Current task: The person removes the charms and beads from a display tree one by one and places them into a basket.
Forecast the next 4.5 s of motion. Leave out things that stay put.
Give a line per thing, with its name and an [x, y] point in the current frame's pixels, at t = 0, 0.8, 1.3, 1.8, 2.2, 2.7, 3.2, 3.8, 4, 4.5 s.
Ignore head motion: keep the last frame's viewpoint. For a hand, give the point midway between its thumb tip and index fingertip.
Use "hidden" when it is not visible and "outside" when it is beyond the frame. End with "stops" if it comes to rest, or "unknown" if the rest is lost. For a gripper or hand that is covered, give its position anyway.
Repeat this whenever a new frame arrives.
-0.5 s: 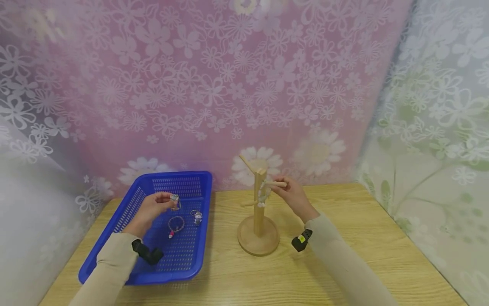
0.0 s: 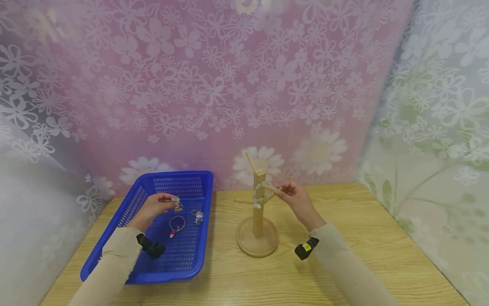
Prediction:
small figurine keychain: [176, 204] [176, 207] [181, 221] stops
left hand: [183, 201] [182, 205] [181, 201] [192, 189] [207, 188] [220, 191] [230, 191] [242, 188] [245, 188] [249, 188]

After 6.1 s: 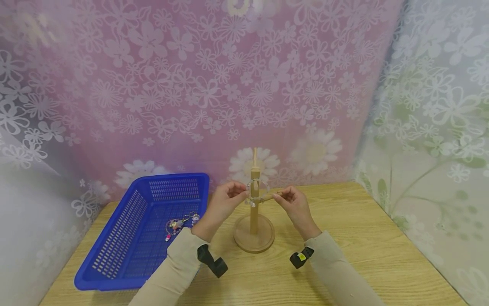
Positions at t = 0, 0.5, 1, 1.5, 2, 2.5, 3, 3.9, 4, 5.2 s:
white bead bracelet: [258, 190] [258, 190] [258, 190] [259, 190] [257, 188] [251, 188] [242, 193] [211, 195] [207, 196] [178, 196]
left hand: [253, 192] [253, 188] [255, 186] [256, 185] [253, 183] [246, 184] [237, 188] [207, 191] [203, 192] [179, 191]

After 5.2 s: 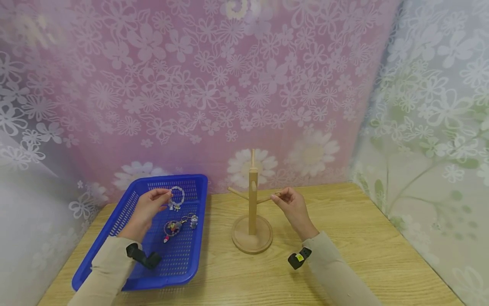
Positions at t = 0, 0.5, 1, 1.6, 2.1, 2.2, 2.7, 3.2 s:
white bead bracelet: [176, 197] [175, 205] [179, 210] [179, 215] [179, 216] [183, 217] [189, 219] [189, 219]
left hand: [178, 192] [179, 199] [182, 204] [183, 208] [183, 210] [183, 209] [183, 201] [181, 194]

